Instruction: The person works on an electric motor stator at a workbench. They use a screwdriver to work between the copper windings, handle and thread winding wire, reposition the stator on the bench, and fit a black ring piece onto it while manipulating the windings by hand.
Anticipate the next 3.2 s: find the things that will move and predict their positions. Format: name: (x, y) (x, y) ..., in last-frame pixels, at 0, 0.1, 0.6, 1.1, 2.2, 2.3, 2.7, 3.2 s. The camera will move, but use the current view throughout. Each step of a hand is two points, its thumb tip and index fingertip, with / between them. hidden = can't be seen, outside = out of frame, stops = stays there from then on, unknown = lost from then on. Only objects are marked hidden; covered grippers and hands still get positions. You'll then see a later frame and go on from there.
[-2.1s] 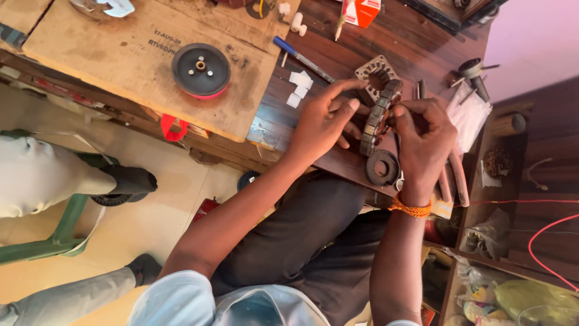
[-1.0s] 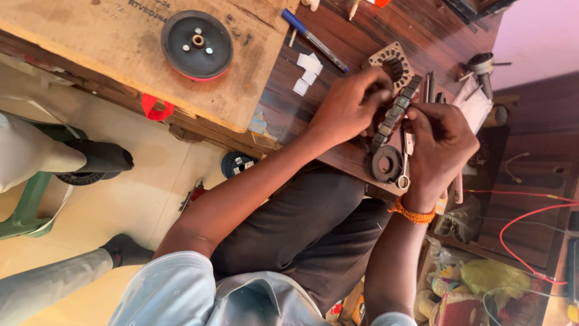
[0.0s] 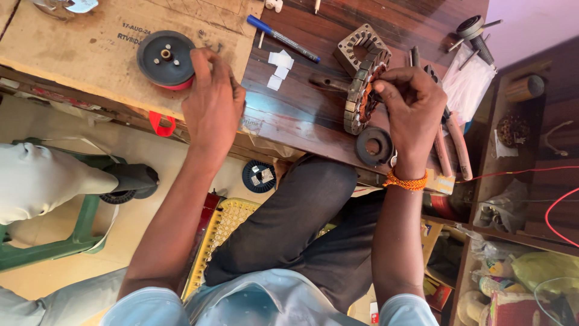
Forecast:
round motor stator with copper windings and shaft: (365, 91) (366, 90) (368, 87) (363, 90) (362, 98) (370, 111) (382, 143) (365, 129)
left hand: (235, 86)/(225, 75) (230, 91)/(220, 83) (209, 115)/(199, 108) (197, 118)/(190, 114) (369, 123)/(366, 76) (374, 129)/(377, 88) (367, 155)/(387, 143) (347, 157)/(376, 157)
right hand: (377, 83)/(384, 79) (378, 81)/(383, 77) (382, 77)/(386, 74) (392, 72)/(395, 75) (386, 102)/(388, 74) (393, 117)/(401, 96) (398, 168)/(408, 153) (380, 162)/(376, 158)

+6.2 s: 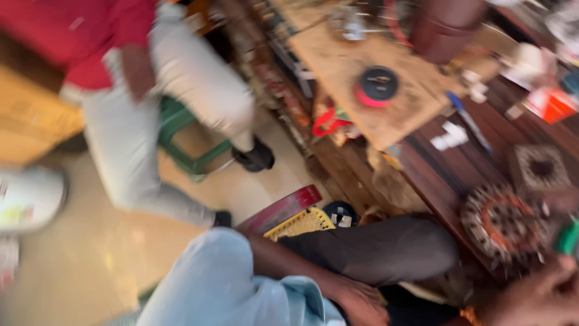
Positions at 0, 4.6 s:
left hand: outside (362, 162)/(359, 138)

